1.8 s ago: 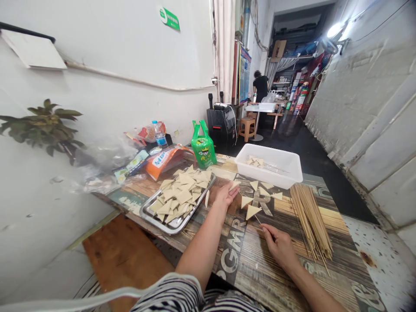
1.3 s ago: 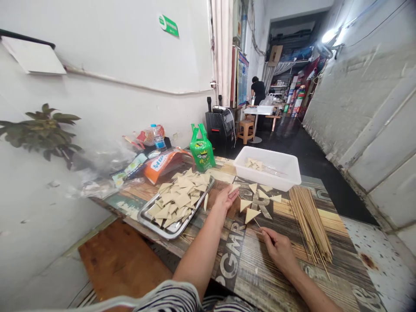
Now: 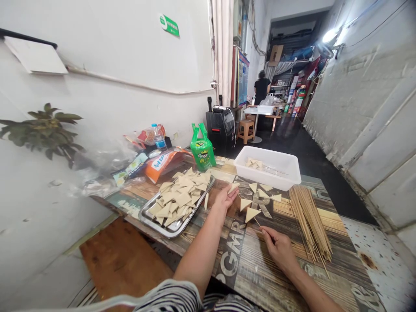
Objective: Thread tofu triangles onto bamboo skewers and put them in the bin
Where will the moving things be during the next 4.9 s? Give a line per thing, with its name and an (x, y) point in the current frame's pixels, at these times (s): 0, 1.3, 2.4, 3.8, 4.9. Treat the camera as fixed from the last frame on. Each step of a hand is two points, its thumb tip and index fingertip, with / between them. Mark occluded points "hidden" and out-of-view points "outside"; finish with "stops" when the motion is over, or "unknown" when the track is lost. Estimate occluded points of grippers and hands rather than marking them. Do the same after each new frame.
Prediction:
bamboo skewer: (254, 218) (256, 217) (272, 169) hidden hidden
tofu triangle: (251, 213) (253, 211) (270, 168) hidden hidden
tofu triangle: (244, 204) (248, 201) (264, 165) hidden hidden
tofu triangle: (234, 186) (242, 190) (259, 164) hidden hidden
left hand: (232, 185)/(231, 185) (240, 188)/(239, 188) (241, 191)/(239, 189) (256, 197)/(255, 189) (261, 203)/(262, 201)
right hand: (264, 232)/(258, 228) (264, 230)/(258, 227) (282, 173)/(282, 176) unknown

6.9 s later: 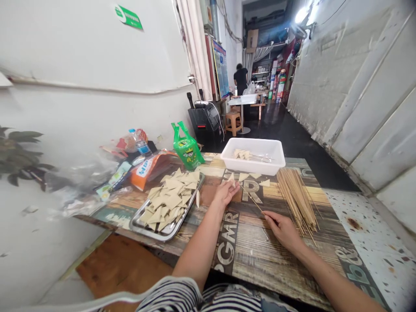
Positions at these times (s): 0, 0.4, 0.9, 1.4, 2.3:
tofu triangle: (231, 179) (234, 181) (234, 181) (235, 182) (242, 186)
left hand: (234, 180)/(233, 180) (233, 179)/(235, 180) (232, 178)/(235, 180) (234, 179)/(234, 182) (241, 183)/(244, 185)

